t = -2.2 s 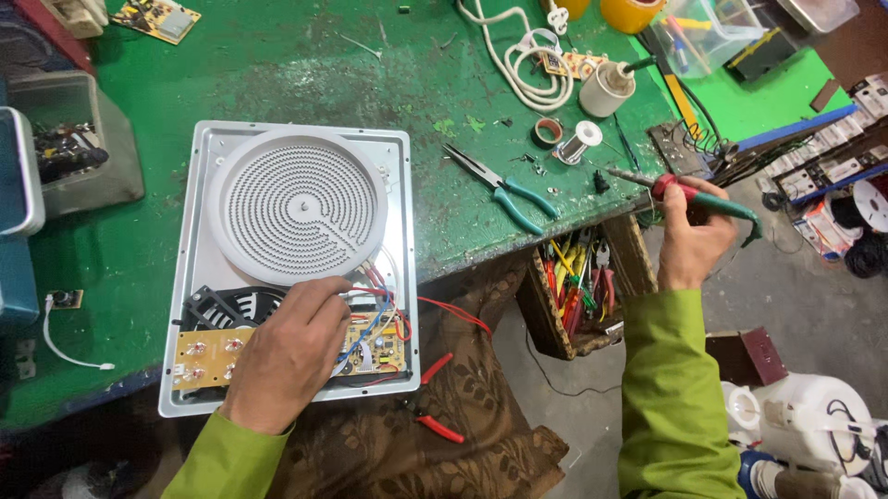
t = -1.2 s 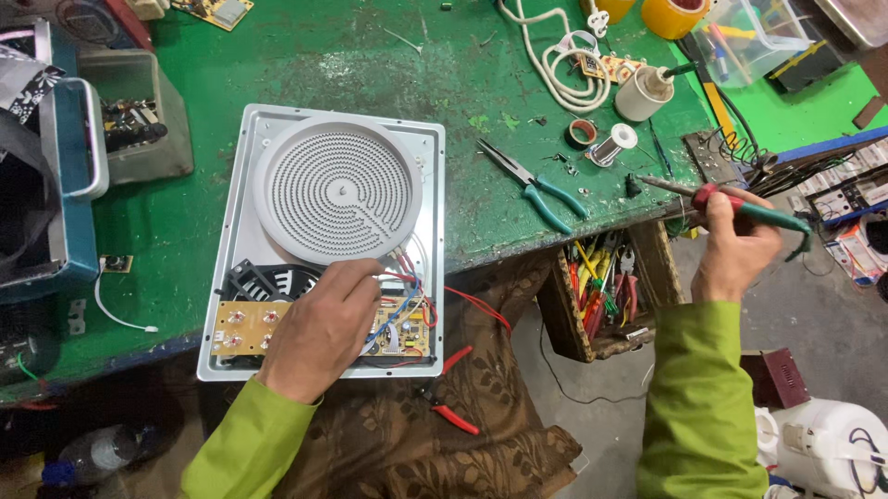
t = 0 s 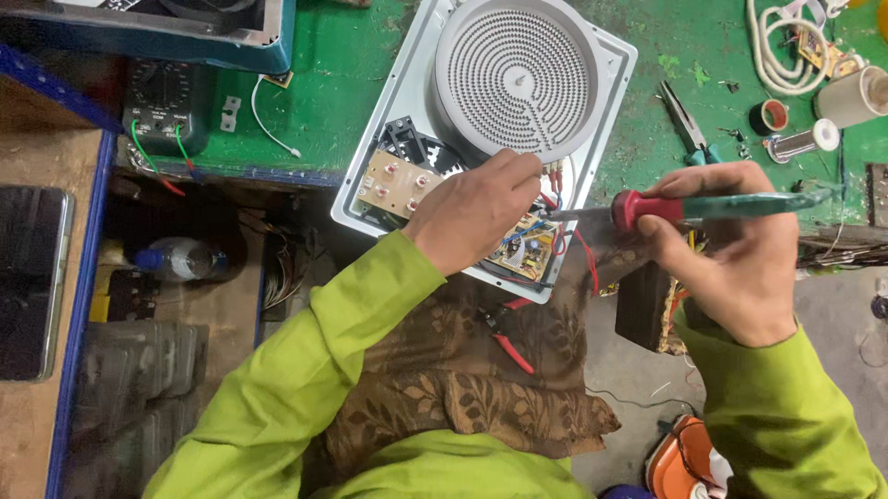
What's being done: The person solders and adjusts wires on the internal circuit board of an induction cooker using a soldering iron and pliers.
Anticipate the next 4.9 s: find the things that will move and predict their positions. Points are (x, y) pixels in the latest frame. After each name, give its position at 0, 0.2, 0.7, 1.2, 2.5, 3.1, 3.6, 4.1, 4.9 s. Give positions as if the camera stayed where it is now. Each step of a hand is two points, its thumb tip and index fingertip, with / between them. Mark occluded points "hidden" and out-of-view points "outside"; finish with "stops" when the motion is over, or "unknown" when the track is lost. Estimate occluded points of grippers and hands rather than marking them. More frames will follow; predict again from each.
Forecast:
red and green soldering iron: (644, 211) (632, 207) (619, 207) (618, 208) (615, 213) (680, 235) (756, 258) (766, 271) (751, 284)
right hand: (646, 221)/(681, 189) (631, 219)/(663, 189) (622, 217)/(642, 189) (619, 218)/(643, 192) (618, 225)/(639, 199) (681, 247)/(727, 226) (759, 261)/(811, 256) (770, 276)/(816, 270) (752, 288)/(794, 282)

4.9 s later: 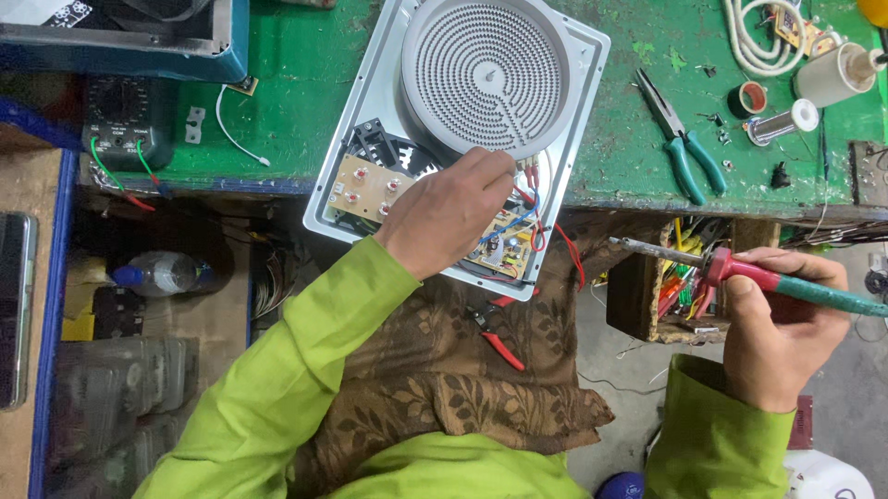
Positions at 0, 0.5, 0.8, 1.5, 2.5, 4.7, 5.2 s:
red and green soldering iron: (735, 270) (738, 282) (743, 291) (741, 299) (768, 316) hidden hidden
red circuit board wire: (524, 195) (528, 193) (519, 186) (517, 184) (514, 179) (533, 183) (532, 194)
left hand: (479, 201)/(499, 195) (497, 192)/(504, 192) (467, 190)/(500, 192) (491, 194)/(496, 184) (476, 189)/(490, 185) (525, 205)/(535, 206) (516, 210)/(530, 212)
right hand: (737, 275)/(778, 267) (737, 283)/(777, 281) (741, 295)/(777, 291) (740, 304)/(774, 301) (766, 322)/(791, 318) unknown

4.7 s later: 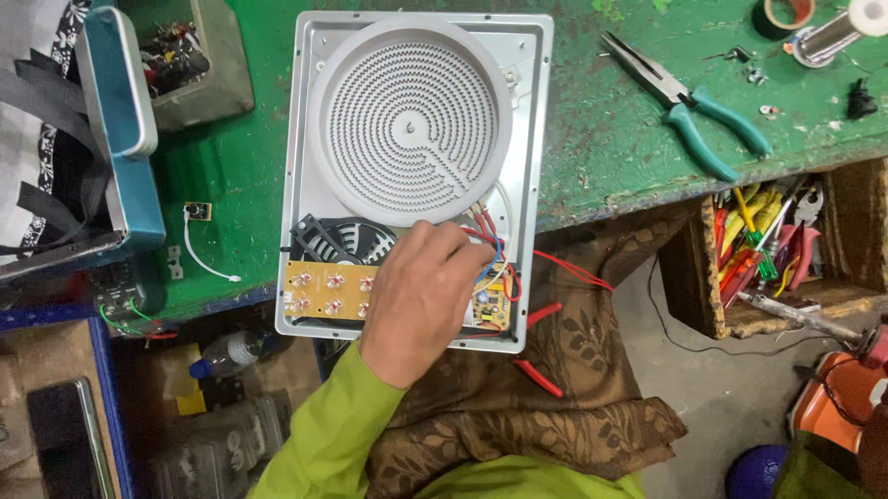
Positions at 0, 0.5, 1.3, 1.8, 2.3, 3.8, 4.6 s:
small green-handled screwdriver: hidden hidden hidden hidden hidden (838, 259) (569, 256)
left hand: (475, 262)/(488, 258) (472, 264)/(489, 261) (449, 270)/(467, 261) (478, 262)/(481, 252) (474, 259)/(484, 256) (455, 252)/(467, 256) (449, 244)/(463, 238)

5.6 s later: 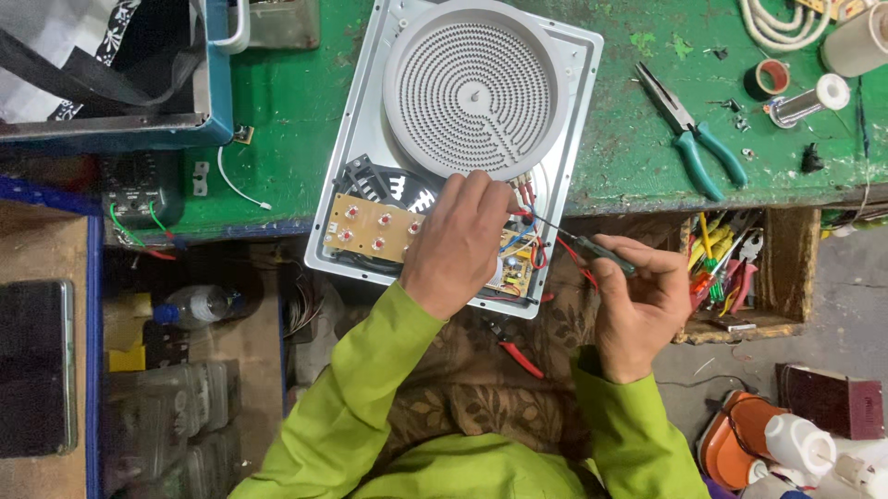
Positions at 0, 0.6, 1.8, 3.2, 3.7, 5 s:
small green-handled screwdriver: (584, 243) (755, 283) hidden hidden hidden hidden
left hand: (494, 216)/(508, 211) (497, 219)/(500, 225) (476, 244)/(520, 228) (473, 242)/(515, 231) (471, 241)/(515, 231) (485, 243)/(519, 233)
right hand: (604, 256)/(626, 256) (785, 302)/(805, 310) outside outside outside outside

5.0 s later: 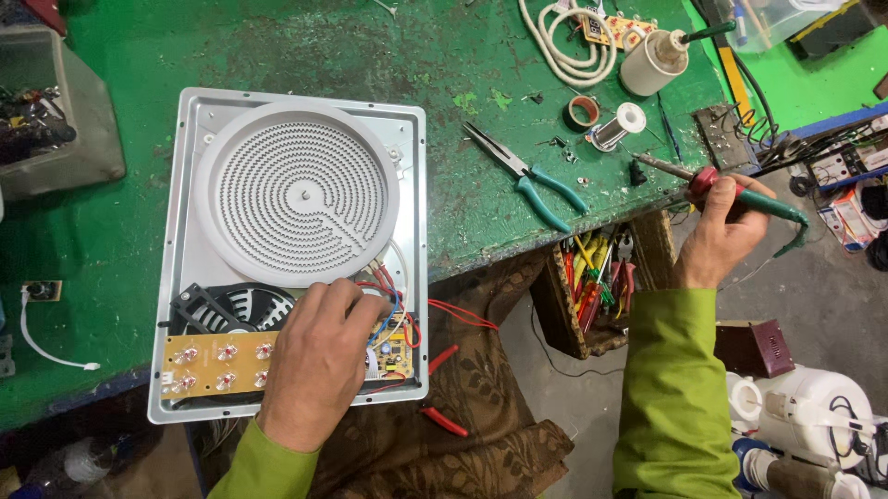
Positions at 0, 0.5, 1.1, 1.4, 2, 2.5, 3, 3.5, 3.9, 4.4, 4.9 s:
red and green soldering iron: (712, 184) (723, 184) (625, 227) (566, 252) (482, 273) (473, 276) stops
left hand: (349, 328)/(381, 310) (343, 334)/(378, 309) (352, 314)/(365, 311) (351, 307)/(359, 312) stops

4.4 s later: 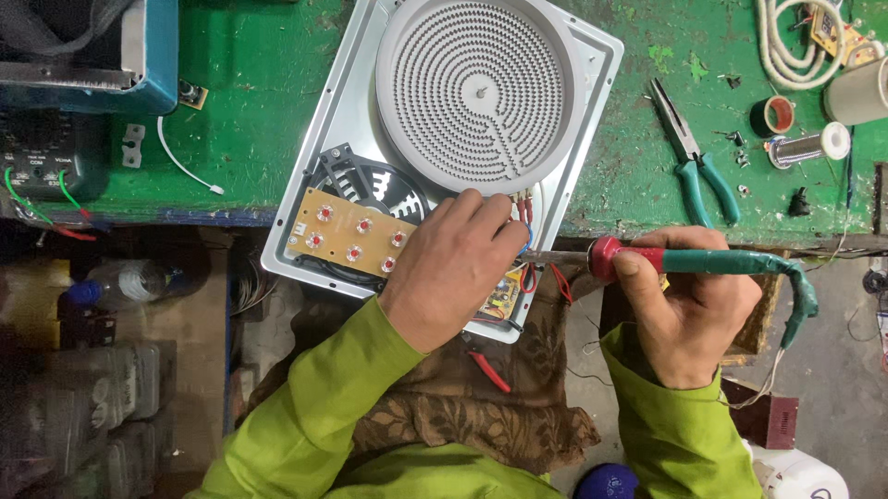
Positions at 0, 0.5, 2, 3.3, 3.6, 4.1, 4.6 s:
red and green soldering iron: (620, 259) (622, 261) (707, 294) (719, 329) (729, 330) (849, 372) outside
left hand: (482, 240)/(498, 251) (488, 241)/(499, 252) (493, 236)/(498, 251) (506, 228)/(501, 250) (503, 231)/(500, 251) (502, 232)/(500, 250) (481, 253)/(520, 239)
right hand: (626, 250)/(649, 246) (627, 251)/(650, 246) (726, 281)/(736, 279) (750, 327)/(740, 326) (759, 334)/(748, 332) unknown

